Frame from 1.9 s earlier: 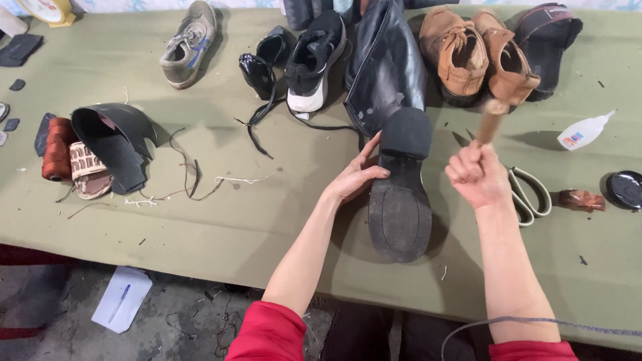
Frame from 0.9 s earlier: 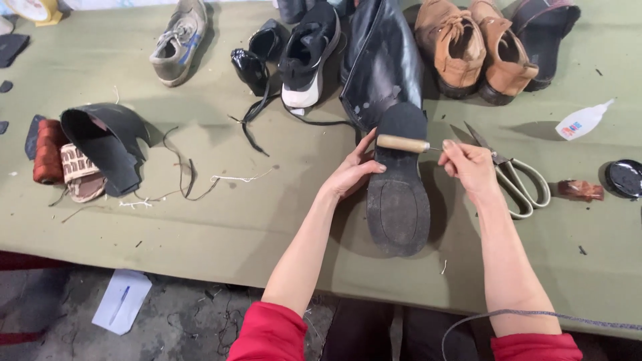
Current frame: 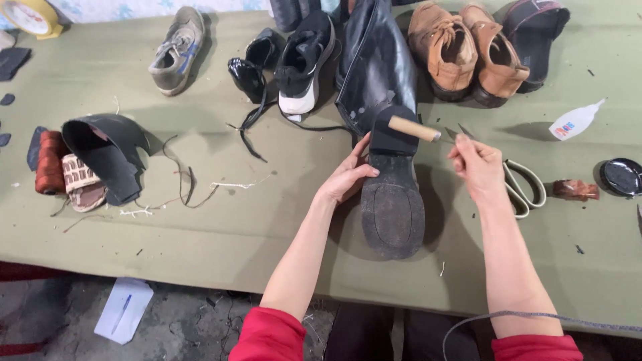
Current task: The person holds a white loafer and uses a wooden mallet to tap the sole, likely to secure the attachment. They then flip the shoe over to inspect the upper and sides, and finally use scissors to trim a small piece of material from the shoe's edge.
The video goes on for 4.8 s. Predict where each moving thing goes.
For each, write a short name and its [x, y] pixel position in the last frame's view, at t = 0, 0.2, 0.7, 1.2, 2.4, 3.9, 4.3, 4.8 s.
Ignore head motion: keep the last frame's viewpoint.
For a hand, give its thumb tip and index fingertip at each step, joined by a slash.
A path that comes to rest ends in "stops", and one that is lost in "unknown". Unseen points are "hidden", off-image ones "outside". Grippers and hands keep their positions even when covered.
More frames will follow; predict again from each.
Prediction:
awl with wooden handle: [423, 132] [467, 121] [491, 124] [417, 112] [411, 123] [412, 118] [473, 98] [428, 123]
right hand: [460, 136]/[450, 154] [470, 134]/[468, 156] [496, 134]/[481, 150] [452, 126]/[440, 141] [448, 130]/[438, 148] [449, 128]/[437, 144] [479, 118]/[465, 134] [462, 133]/[453, 149]

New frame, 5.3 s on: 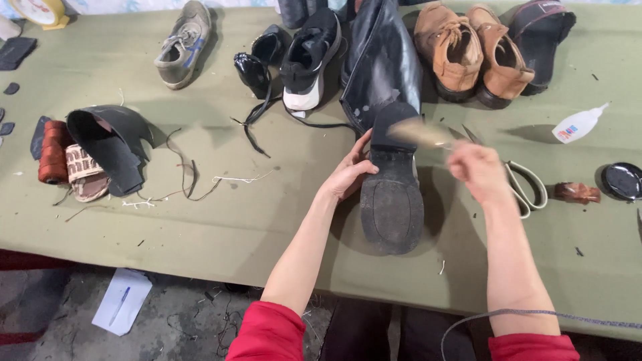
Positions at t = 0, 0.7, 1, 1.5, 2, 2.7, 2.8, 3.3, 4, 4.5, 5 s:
awl with wooden handle: [426, 136] [407, 141] [400, 149] [462, 111] [486, 100] [486, 122] [422, 140] [483, 123] [434, 123] [445, 121] [434, 129]
right hand: [454, 150]/[452, 159] [444, 141]/[438, 156] [434, 144]/[429, 160] [469, 131]/[461, 146] [490, 127]/[478, 138] [474, 141]/[479, 165] [459, 140]/[453, 156] [469, 137]/[470, 166] [471, 133]/[457, 148] [463, 132]/[450, 152] [467, 135]/[457, 159]

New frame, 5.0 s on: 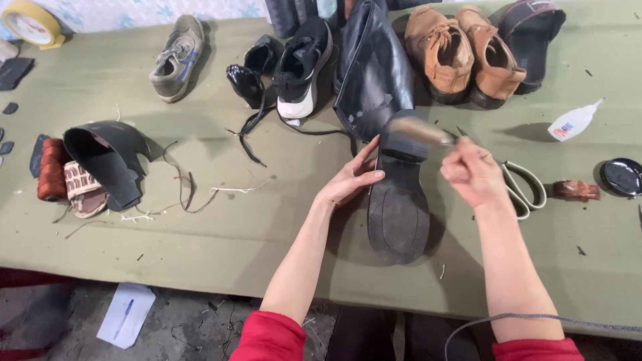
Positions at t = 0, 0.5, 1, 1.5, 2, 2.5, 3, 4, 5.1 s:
white loafer with black sole: [400, 188] [403, 188] [400, 188] [398, 187] [397, 188] [395, 189] [387, 185] [389, 184] [401, 187]
awl with wooden handle: [428, 133] [426, 124] [473, 105] [482, 108] [441, 118] [445, 129] [445, 140] [461, 136] [435, 119]
left hand: [380, 176]/[377, 138] [381, 177]/[379, 140] [381, 178]/[379, 139] [376, 178]/[378, 137] [374, 178]/[378, 139] [373, 180]/[378, 139] [365, 176]/[370, 136] [367, 174]/[368, 137] [381, 179]/[380, 141]
right hand: [462, 138]/[453, 163] [459, 137]/[446, 149] [485, 130]/[463, 142] [486, 129]/[473, 142] [473, 135]/[459, 147] [468, 142]/[462, 158] [469, 140]/[461, 172] [474, 139]/[448, 124] [466, 134]/[457, 150]

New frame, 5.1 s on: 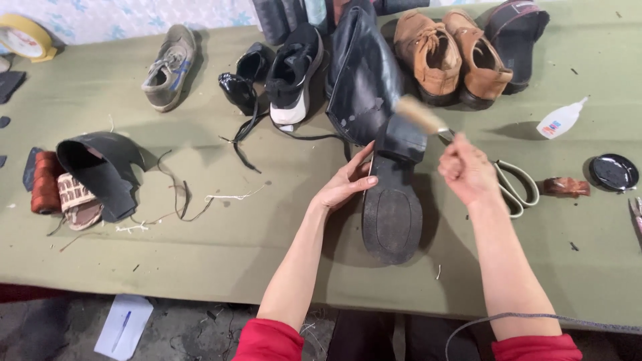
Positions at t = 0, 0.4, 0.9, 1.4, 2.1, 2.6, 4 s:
white loafer with black sole: [395, 189] [395, 188] [393, 189] [392, 190] [386, 189] [382, 185] [388, 187]
awl with wooden handle: [426, 120] [465, 115] [448, 112] [429, 123] [475, 101] [412, 137] [458, 141]
left hand: [375, 181]/[372, 144] [376, 184]/[374, 144] [375, 186]/[374, 145] [367, 185]/[368, 147] [364, 189]/[371, 144] [361, 186]/[367, 144] [369, 179]/[369, 142]
right hand: [457, 135]/[449, 151] [474, 129]/[462, 148] [471, 131]/[463, 151] [462, 138]/[452, 149] [485, 129]/[476, 156] [447, 143]/[441, 158] [464, 143]/[454, 165]

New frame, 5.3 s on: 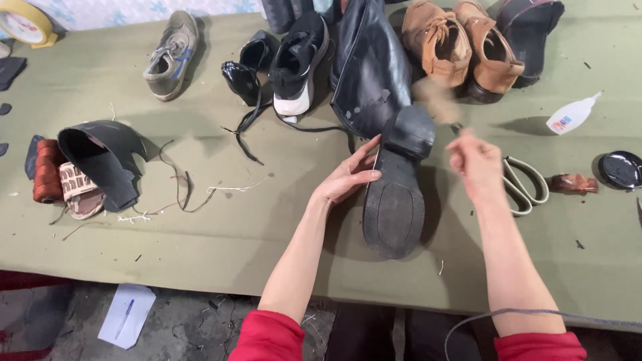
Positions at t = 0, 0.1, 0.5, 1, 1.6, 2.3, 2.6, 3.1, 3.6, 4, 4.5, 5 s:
white loafer with black sole: [398, 182] [398, 183] [398, 183] [398, 185] [395, 184] [381, 173] [382, 174] [389, 176] [382, 175] [361, 161] [356, 166] [349, 154]
awl with wooden handle: [443, 106] [419, 119] [478, 98] [435, 116] [441, 112] [467, 134] [459, 125] [407, 136] [469, 116] [427, 177] [395, 232] [395, 227]
left hand: [378, 175]/[378, 137] [379, 175]/[378, 137] [377, 177]/[378, 138] [374, 179]/[376, 140] [367, 178]/[371, 141] [357, 175]/[364, 131] [359, 172]/[363, 131] [369, 172]/[367, 135] [363, 174]/[365, 136] [331, 177]/[332, 138] [335, 164]/[333, 135] [329, 154]/[326, 131]
right hand: [460, 136]/[450, 149] [451, 135]/[440, 151] [483, 124]/[477, 145] [467, 132]/[457, 147] [472, 130]/[462, 146] [474, 143]/[466, 158] [473, 135]/[460, 155] [443, 141]/[436, 155] [494, 139]/[477, 153] [455, 193]/[462, 186] [343, 152]/[389, 112] [397, 238]/[405, 219]

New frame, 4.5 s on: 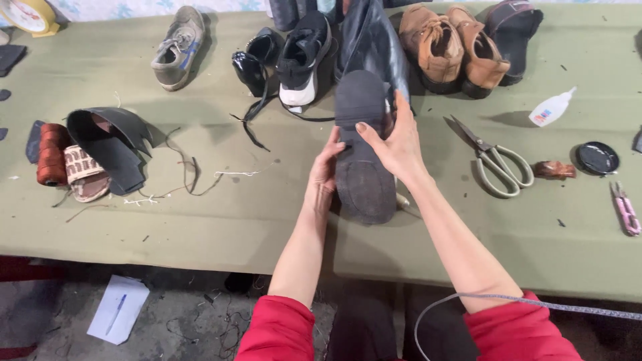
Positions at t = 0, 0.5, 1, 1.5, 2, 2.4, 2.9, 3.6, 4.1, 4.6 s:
white loafer with black sole: [364, 147] [355, 139] [356, 143] [361, 145] [375, 141] [397, 115] [415, 142] [415, 148] [410, 147] [416, 135]
awl with wooden handle: [403, 203] [400, 204] [541, 174] [547, 167] [552, 175] stops
left hand: [343, 148]/[341, 122] [337, 139]/[334, 118] [339, 141]/[340, 126] [342, 142]/[343, 122] [355, 143]/[352, 113] [312, 121]/[327, 103] [366, 164]/[367, 121] [396, 175]/[386, 139] [412, 166]/[412, 147] [401, 124]/[402, 118]
right hand: [358, 128]/[399, 95] [401, 215]/[409, 198] [542, 186]/[553, 184] [532, 175]/[552, 161] [391, 179]/[389, 164] [434, 157]/[444, 146] [452, 149]/[452, 126] [451, 166]/[445, 142] [463, 165]/[473, 137] [483, 138]/[448, 134]

